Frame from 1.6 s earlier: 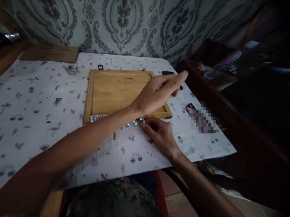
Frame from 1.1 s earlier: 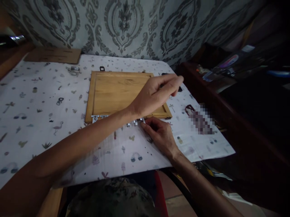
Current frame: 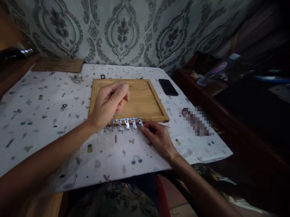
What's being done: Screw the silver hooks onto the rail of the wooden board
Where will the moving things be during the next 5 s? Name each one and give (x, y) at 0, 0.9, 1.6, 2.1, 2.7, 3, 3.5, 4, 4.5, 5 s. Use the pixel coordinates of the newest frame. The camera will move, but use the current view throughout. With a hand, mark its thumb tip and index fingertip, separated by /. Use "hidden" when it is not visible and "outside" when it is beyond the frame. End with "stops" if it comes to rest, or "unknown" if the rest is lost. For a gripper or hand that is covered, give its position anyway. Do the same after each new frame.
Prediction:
yellow-handled screwdriver: (114, 118) (85, 101) (73, 102) (70, 103) (71, 103) (71, 103) (73, 103) (73, 101) (88, 96) (94, 107)
left hand: (131, 82)/(125, 101) (87, 71)/(89, 90) (64, 60)/(72, 81) (63, 61)/(71, 81) (66, 64)/(74, 83) (69, 66)/(75, 83) (71, 67)/(76, 84) (71, 68)/(76, 85) (97, 86)/(92, 99) (76, 71)/(85, 77)
right hand: (141, 126)/(142, 131) (157, 117)/(151, 128) (144, 123)/(147, 132) (146, 122)/(146, 131) (141, 128)/(143, 131) (142, 128)/(143, 131) (143, 129)/(143, 131) (146, 125)/(146, 131) (101, 120)/(100, 112) (94, 105)/(98, 105)

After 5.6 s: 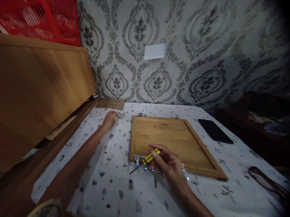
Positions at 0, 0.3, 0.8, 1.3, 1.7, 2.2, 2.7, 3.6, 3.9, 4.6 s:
yellow-handled screwdriver: (149, 158) (149, 158) (150, 157) (154, 162) (162, 163) (196, 195) outside (250, 205) (255, 197) (235, 195)
silver metal hook: (118, 116) (118, 116) (118, 117) (117, 120) (145, 141) (174, 180) (195, 205) (220, 204) (201, 178) (206, 180)
left hand: (119, 117)/(118, 113) (118, 118)/(117, 114) (118, 119)/(117, 115) (117, 120)/(116, 121) (137, 140)/(137, 143) (161, 170)/(159, 178) (181, 197)/(184, 184) (216, 189)/(211, 186) (192, 170)/(188, 170) (203, 169)/(199, 169)
right hand: (151, 151)/(148, 147) (152, 151)/(149, 147) (154, 150)/(149, 146) (157, 149)/(152, 146) (161, 148)/(156, 149) (180, 184)/(178, 181) outside outside (235, 206)/(215, 185) (208, 195)/(203, 185)

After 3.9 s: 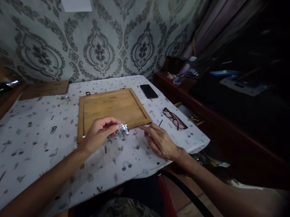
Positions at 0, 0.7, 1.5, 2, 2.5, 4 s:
yellow-handled screwdriver: (160, 124) (155, 128) stops
silver metal hook: (124, 129) (131, 128) stops
left hand: (121, 126)/(121, 127) (131, 121)/(131, 122) (120, 120)/(128, 121) (118, 124)/(127, 125) (118, 124)/(125, 127) (119, 130)/(125, 132)
right hand: (148, 136)/(137, 129) (132, 138)/(132, 133) (132, 131)/(134, 135) (134, 129)/(134, 133) (132, 130)/(133, 135) (132, 131)/(132, 134)

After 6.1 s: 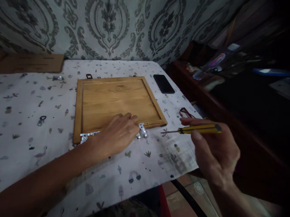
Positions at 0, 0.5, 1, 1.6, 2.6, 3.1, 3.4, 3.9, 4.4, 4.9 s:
yellow-handled screwdriver: hidden (180, 113) (172, 113) (165, 114) (165, 118) (161, 120) (165, 125) (167, 123) (171, 120) (172, 122)
left hand: (129, 129)/(132, 135) (132, 129)/(134, 133) (130, 130)/(134, 133) (130, 129)/(134, 134) (67, 96)/(77, 96) (16, 92)/(11, 89) (42, 88)/(38, 83) (51, 88)/(46, 84) (40, 88)/(42, 92) (132, 118)/(133, 118)

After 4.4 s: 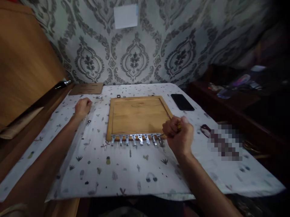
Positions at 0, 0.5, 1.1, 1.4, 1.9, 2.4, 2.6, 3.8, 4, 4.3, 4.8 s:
left hand: (91, 103)/(92, 105) (150, 126)/(152, 127) (159, 133)/(159, 134) (159, 133)/(159, 134) (157, 133)/(159, 135) (155, 133)/(160, 138) (156, 134)/(161, 137) (157, 134)/(159, 137) (159, 134)/(160, 135) (159, 133)/(161, 136) (158, 133)/(158, 134)
right hand: (179, 112)/(177, 132) (183, 113)/(179, 131) (189, 113)/(180, 133) (189, 113)/(181, 132) (188, 113)/(181, 132) (186, 115)/(181, 133) (186, 114)/(181, 133) (188, 114)/(180, 132) (188, 114)/(180, 132) (191, 113)/(179, 132) (194, 113)/(179, 133)

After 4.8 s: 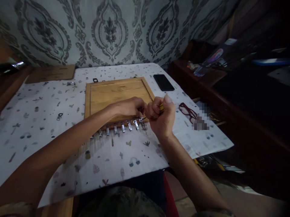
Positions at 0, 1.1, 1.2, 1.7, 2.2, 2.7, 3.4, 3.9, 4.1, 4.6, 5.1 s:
right hand: (173, 88)/(159, 114) (171, 89)/(159, 114) (172, 89)/(159, 113) (166, 91)/(159, 114) (168, 91)/(160, 115) (172, 90)/(159, 113) (174, 90)/(160, 114) (179, 92)/(160, 114) (177, 91)/(160, 114) (180, 93)/(160, 115) (176, 91)/(160, 115)

